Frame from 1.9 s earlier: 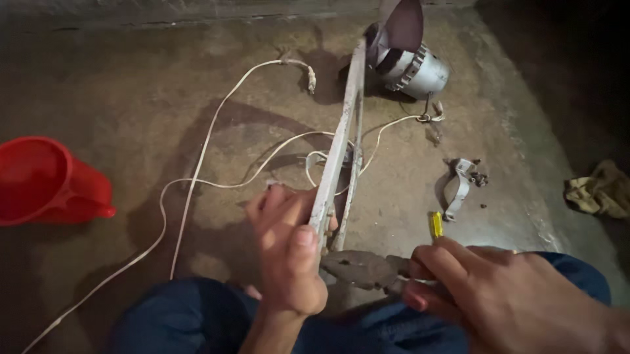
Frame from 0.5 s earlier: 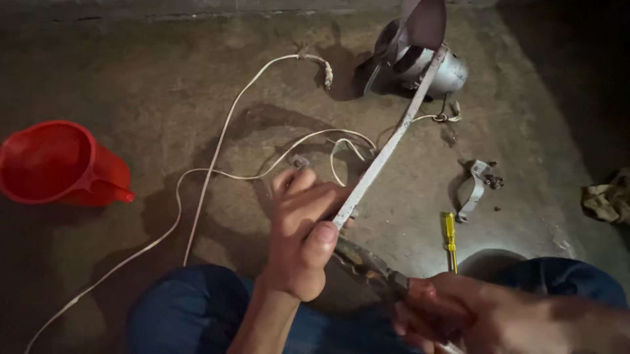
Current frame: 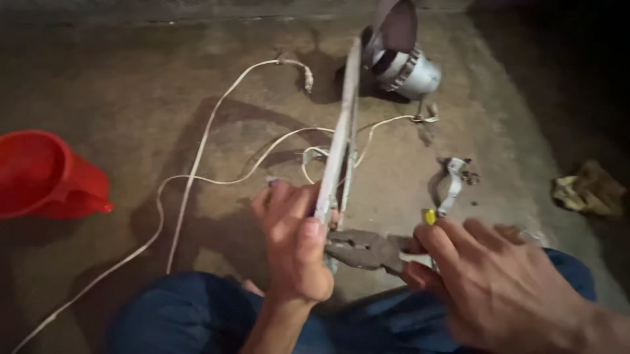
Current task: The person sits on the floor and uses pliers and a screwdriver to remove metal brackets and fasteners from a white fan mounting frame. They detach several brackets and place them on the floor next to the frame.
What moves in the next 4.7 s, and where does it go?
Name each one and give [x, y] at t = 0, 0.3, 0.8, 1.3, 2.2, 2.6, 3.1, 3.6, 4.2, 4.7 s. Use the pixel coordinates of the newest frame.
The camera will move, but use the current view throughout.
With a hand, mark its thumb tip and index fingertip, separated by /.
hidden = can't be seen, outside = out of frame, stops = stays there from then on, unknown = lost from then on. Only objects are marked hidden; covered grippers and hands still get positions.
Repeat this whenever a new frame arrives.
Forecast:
white metal fan mounting frame: [341, 148] [338, 155] [357, 146] [357, 144] [365, 139] [346, 141] [345, 146] [342, 139] [332, 146] [331, 150]
red-handled pliers: [396, 254] [396, 257] [397, 278] [396, 268] [398, 274] [402, 243] [397, 254] [391, 259] [385, 252] [389, 276]
left hand: [318, 223]/[337, 193] [316, 221]/[339, 194] [320, 225]/[344, 194] [324, 222]/[346, 190] [327, 225]/[345, 166] [327, 219]/[337, 164] [320, 222]/[331, 166] [312, 223]/[327, 169] [302, 219]/[317, 169] [313, 221]/[319, 173]
right hand: [415, 273]/[425, 250] [419, 281]/[419, 249] [509, 342]/[411, 314] [483, 320]/[409, 303] [444, 301]/[444, 299] [418, 258]/[429, 225] [485, 306]/[413, 278] [479, 297]/[422, 295] [401, 272]/[401, 234] [424, 306]/[428, 292]

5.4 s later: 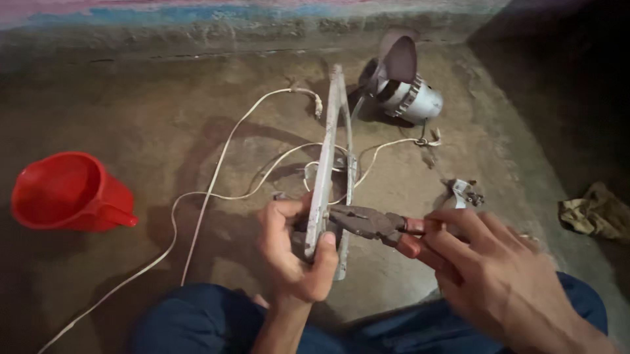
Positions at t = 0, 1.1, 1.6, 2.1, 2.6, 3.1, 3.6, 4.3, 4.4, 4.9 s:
white metal fan mounting frame: [332, 165] [340, 161] [339, 168] [339, 174] [330, 186] [355, 176] [357, 173] [357, 173] [353, 173] [336, 167]
red-handled pliers: [394, 229] [402, 225] [396, 222] [385, 240] [384, 280] [374, 296] [378, 286] [380, 286] [381, 285] [393, 259]
left hand: [327, 239]/[312, 207] [332, 217]/[322, 198] [322, 220]/[316, 208] [321, 222]/[315, 206] [294, 224]/[299, 191] [307, 229]/[327, 205] [308, 233]/[329, 209] [310, 238]/[325, 225] [311, 237]/[324, 225] [313, 228]/[323, 215]
right hand: [429, 264]/[426, 242] [415, 245]/[435, 213] [410, 239]/[434, 201] [396, 265]/[410, 227] [410, 320]/[403, 294] outside/[401, 353] [447, 344]/[399, 322] [437, 324]/[403, 306] [424, 319]/[406, 307] [410, 274]/[427, 247]

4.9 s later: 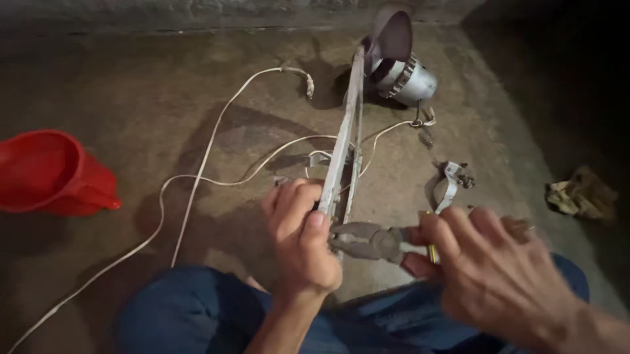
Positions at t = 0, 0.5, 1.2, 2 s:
white metal fan mounting frame: [345, 149] [319, 150] [347, 143] [353, 137]
red-handled pliers: [397, 245] [382, 223] [390, 258] [388, 251]
left hand: [322, 214]/[330, 201] [301, 204]/[309, 189] [319, 211]/[326, 192] [324, 211]/[328, 189]
right hand: [415, 260]/[432, 233] [419, 247]/[414, 196] [480, 305]/[387, 284] [487, 276]/[391, 279]

